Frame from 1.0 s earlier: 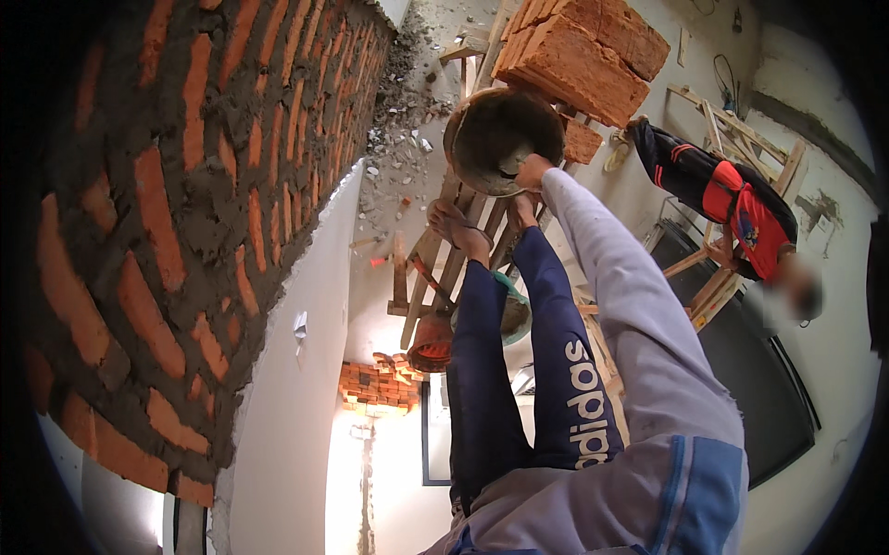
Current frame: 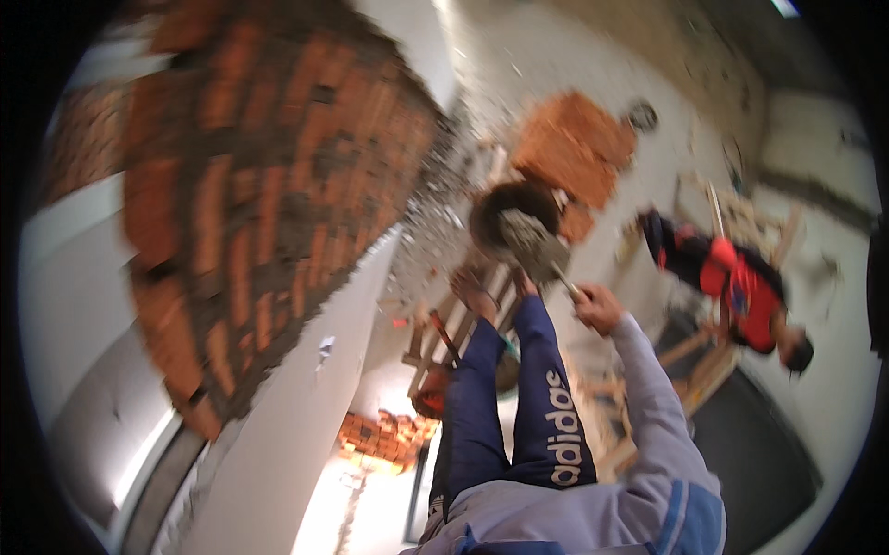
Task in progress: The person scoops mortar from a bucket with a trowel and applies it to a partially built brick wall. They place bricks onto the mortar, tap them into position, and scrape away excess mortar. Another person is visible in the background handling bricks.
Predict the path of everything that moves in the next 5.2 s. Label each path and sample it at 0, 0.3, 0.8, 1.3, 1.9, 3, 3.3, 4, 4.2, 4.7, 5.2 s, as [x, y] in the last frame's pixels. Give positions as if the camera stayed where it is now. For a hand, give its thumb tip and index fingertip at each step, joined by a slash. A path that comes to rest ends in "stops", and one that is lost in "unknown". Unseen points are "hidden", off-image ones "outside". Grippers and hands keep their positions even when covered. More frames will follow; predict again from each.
metal masonry trowel: [538, 251] [478, 132] outside outside [202, 4] outside [199, 59] [128, 40] [141, 26] [209, 14] [464, 194]
right hand: [578, 312]/[581, 306] [637, 195]/[651, 188] unknown

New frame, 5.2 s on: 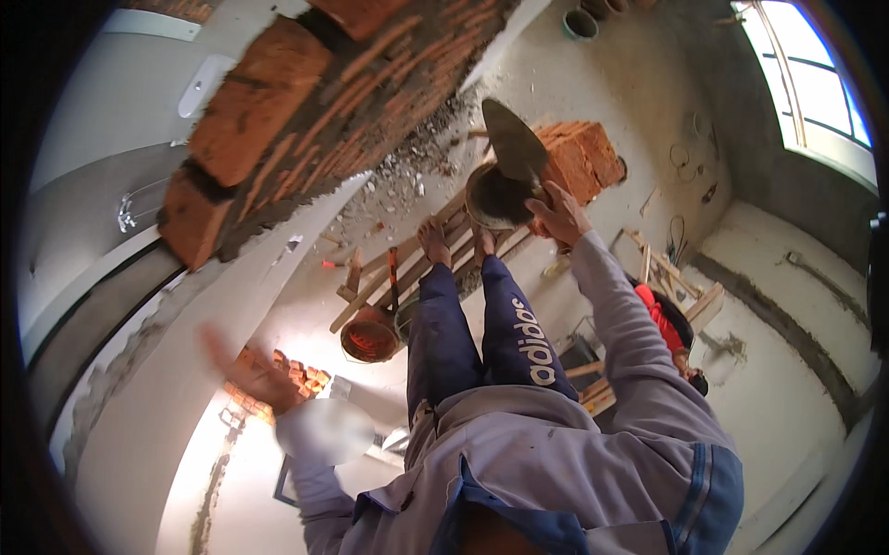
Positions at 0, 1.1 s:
metal masonry trowel: [518, 148] [498, 204]
left hand: [265, 335]/[221, 332] [436, 328]/[433, 313]
right hand: [533, 200]/[542, 200] [496, 229]/[498, 230]

